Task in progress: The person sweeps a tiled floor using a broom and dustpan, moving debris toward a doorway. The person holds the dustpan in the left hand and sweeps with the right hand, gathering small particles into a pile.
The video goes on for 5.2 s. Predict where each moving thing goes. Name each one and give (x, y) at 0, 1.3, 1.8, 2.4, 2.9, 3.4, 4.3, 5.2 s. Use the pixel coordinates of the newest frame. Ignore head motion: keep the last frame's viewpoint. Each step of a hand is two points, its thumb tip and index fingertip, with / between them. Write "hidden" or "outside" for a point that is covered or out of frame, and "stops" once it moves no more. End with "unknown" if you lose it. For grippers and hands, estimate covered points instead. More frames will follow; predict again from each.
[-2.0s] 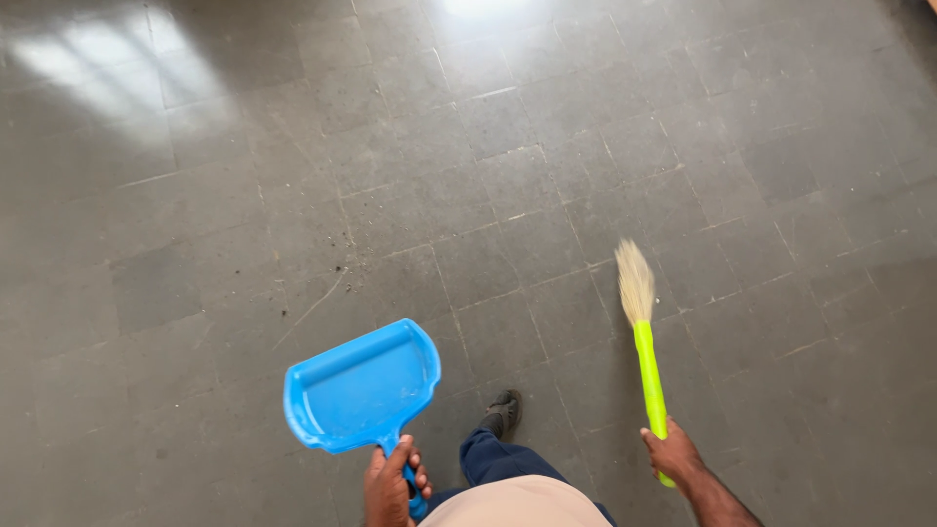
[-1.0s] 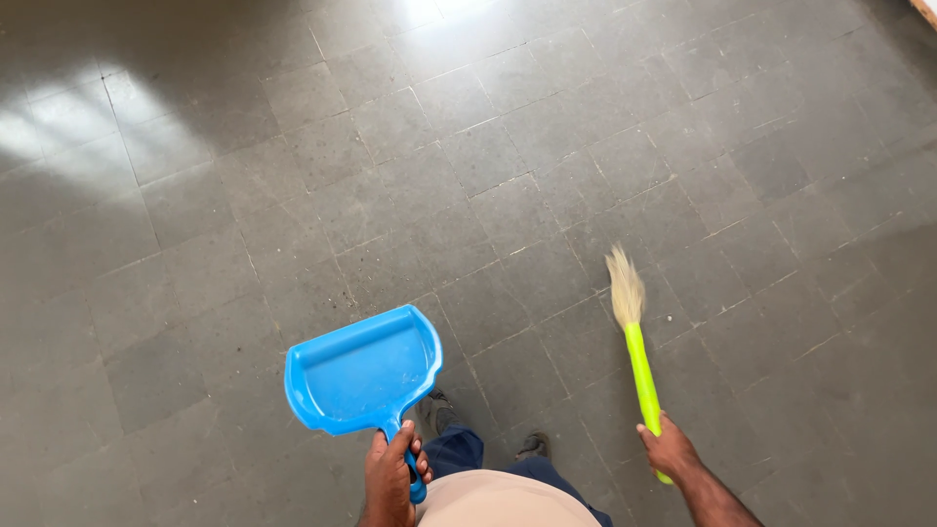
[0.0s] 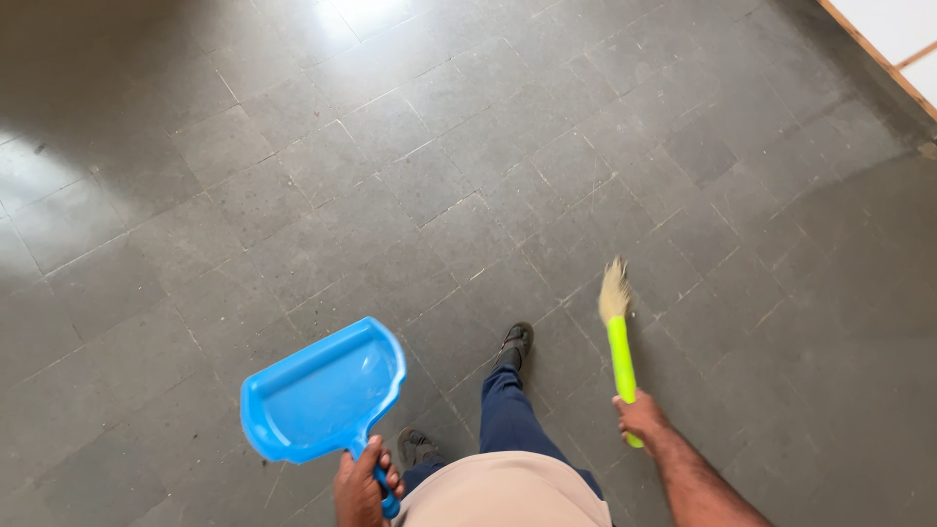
blue plastic dustpan: (326, 395) (441, 237) (416, 169) (369, 103) (352, 92) (390, 6) outside outside
grass broom with lime green handle: (618, 334) (516, 249) (606, 138) (446, 150) (593, 61) (484, 48) (480, 19) outside
left hand: (375, 437)/(374, 444) (487, 271)/(487, 281) (461, 199)/(462, 208) (415, 130)/(416, 141) (400, 117)/(402, 128) (436, 28)/(437, 41) outside/(432, 11) outside
right hand: (610, 397)/(619, 395) (579, 302)/(573, 280) (633, 218)/(643, 202) (525, 180)/(520, 166) (613, 117)/(624, 106) (559, 66)/(548, 56) (543, 29)/(540, 27) outside

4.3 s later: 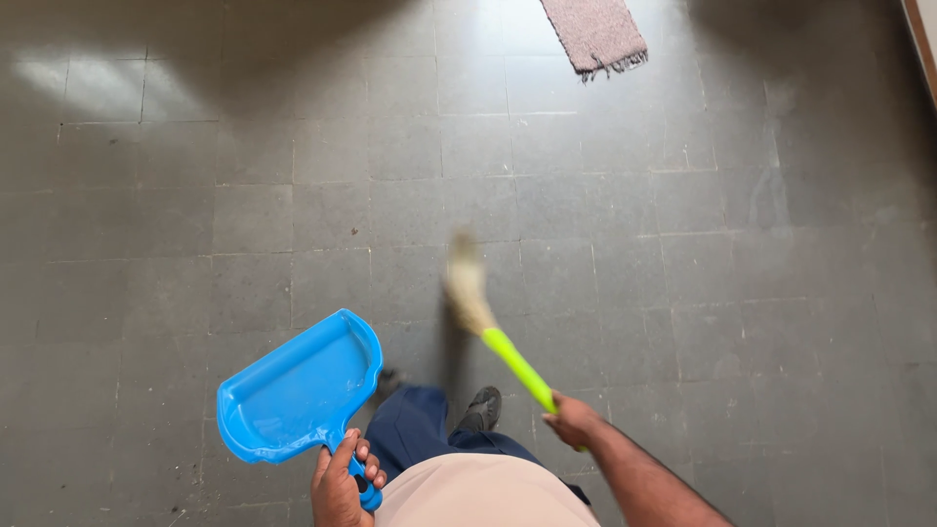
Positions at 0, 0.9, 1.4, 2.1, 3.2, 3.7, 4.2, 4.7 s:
blue plastic dustpan: (303, 392) (247, 222) (243, 180) (312, 4) outside outside outside outside
grass broom with lime green handle: (496, 340) (442, 247) (503, 136) (503, 59) outside outside outside outside
left hand: (352, 430)/(355, 431) (298, 257)/(302, 266) (293, 214)/(298, 223) (359, 33)/(363, 47) outside outside outside outside
right hand: (546, 415)/(557, 391) (486, 301)/(494, 288) (539, 228)/(554, 210) (573, 114)/(580, 94) outside outside outside outside

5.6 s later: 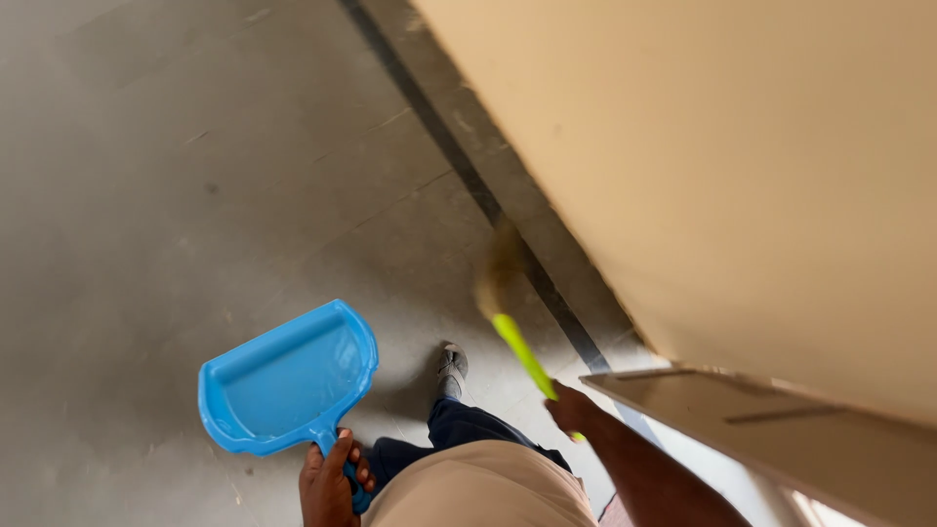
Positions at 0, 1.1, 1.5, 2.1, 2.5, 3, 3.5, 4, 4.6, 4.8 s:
blue plastic dustpan: (290, 384) outside outside outside outside outside outside (463, 469) outside outside
grass broom with lime green handle: (507, 328) (260, 445) (169, 351) (207, 319) (134, 154) (86, 317) (155, 462) (214, 361) (258, 426) (152, 396)
left hand: (344, 431)/(346, 434) outside outside outside outside/(78, 524) (181, 508)/(198, 503) outside/(231, 523) (434, 414)/(441, 411) (256, 464)/(267, 455) (162, 487)/(177, 476)
right hand: (542, 399)/(546, 378) (323, 452)/(337, 452) (307, 400)/(316, 387) (269, 325)/(284, 315) (224, 198)/(229, 174) (165, 286)/(173, 281) (181, 339)/(188, 342) (249, 314)/(253, 303) (222, 344)/(231, 338) (140, 327)/(150, 325)

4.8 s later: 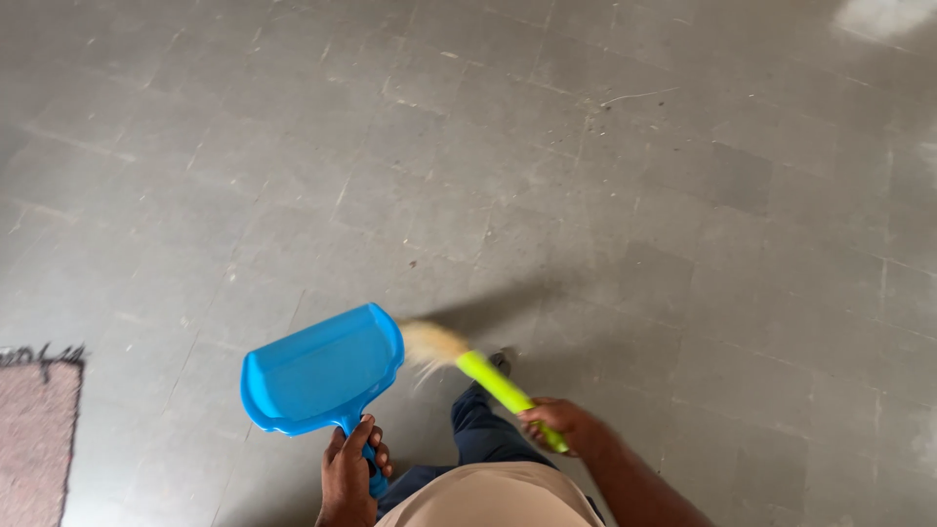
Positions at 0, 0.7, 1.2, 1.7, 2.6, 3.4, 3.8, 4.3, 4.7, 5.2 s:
blue plastic dustpan: (324, 375) (374, 270) (376, 156) (344, 103) (329, 94) outside outside outside outside outside
grass broom with lime green handle: (474, 365) (456, 231) (599, 210) (436, 157) (460, 85) (622, 17) (551, 24) (682, 18) outside outside
left hand: (369, 418)/(369, 423) (425, 313)/(424, 320) (421, 200)/(420, 210) (390, 141)/(390, 151) (377, 126)/(378, 136) outside outside outside outside outside
right hand: (520, 416)/(518, 413) (531, 321)/(527, 320) (605, 267)/(610, 270) (519, 231)/(514, 213) (517, 150)/(522, 130) (622, 78)/(634, 74) (574, 70)/(578, 76) (665, 67)/(682, 74) outside (617, 1)/(628, 20)

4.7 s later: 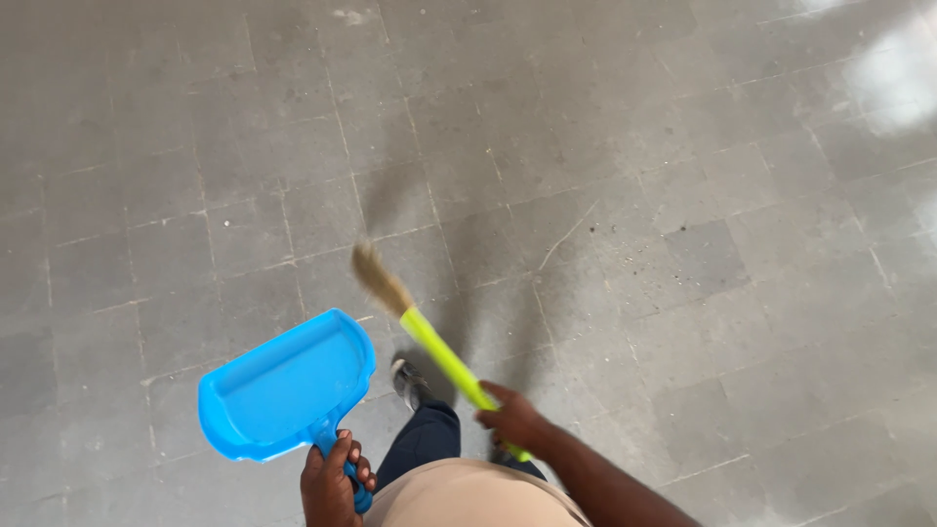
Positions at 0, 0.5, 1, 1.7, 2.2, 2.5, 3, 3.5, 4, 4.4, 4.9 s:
blue plastic dustpan: (288, 389) (250, 327) (293, 264) (378, 144) (464, 82) (503, 57) outside outside outside outside (634, 5)
grass broom with lime green handle: (420, 328) (546, 283) (395, 234) (610, 166) (578, 230) (671, 194) (659, 267) (612, 157) (700, 198) (555, 263) (694, 209)
left hand: (345, 432)/(346, 436) (297, 372)/(297, 378) (335, 312)/(336, 319) (411, 194)/(409, 202) (479, 136)/(473, 142) (508, 105)/(502, 113) (567, 27)/(560, 34) (564, 9)/(557, 17) (578, 16)/(570, 24) (580, 21)/(572, 28) (600, 28)/(591, 34)
right hand: (483, 418)/(489, 382) (555, 356)/(571, 343) (439, 318)/(453, 294) (599, 234)/(615, 225) (589, 280)/(594, 280) (653, 250)/(667, 252) (568, 256)/(581, 282) (570, 169)/(565, 177) (598, 191)/(613, 219) (501, 231)/(495, 254) (606, 200)/(619, 228)

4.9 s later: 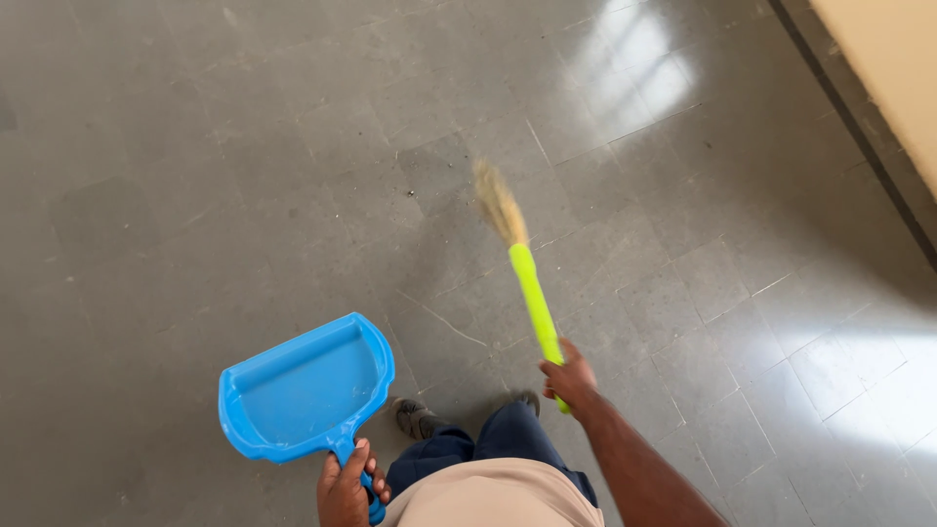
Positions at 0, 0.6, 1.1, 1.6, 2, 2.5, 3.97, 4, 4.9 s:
blue plastic dustpan: (309, 392) (352, 350) (448, 267) (437, 297) (442, 304) (482, 399) (648, 278) (649, 278) (672, 293)
grass broom with lime green handle: (524, 265) (587, 313) (644, 191) (617, 237) (528, 129) (515, 292) (592, 127) (590, 123) (571, 90)
left hand: (363, 440)/(363, 445) (413, 383)/(410, 386) (502, 301)/(501, 308) (499, 320)/(498, 329) (510, 322)/(510, 329) (544, 379)/(544, 386) (691, 250)/(684, 255) (690, 249)/(684, 254) (700, 251)/(695, 257)
right hand: (543, 369)/(560, 344) (599, 367)/(609, 369) (669, 286)/(685, 262) (650, 293)/(654, 286) (575, 199)/(579, 200) (614, 272)/(594, 269) (669, 105)/(642, 99) (672, 102)/(644, 96) (669, 64)/(635, 57)

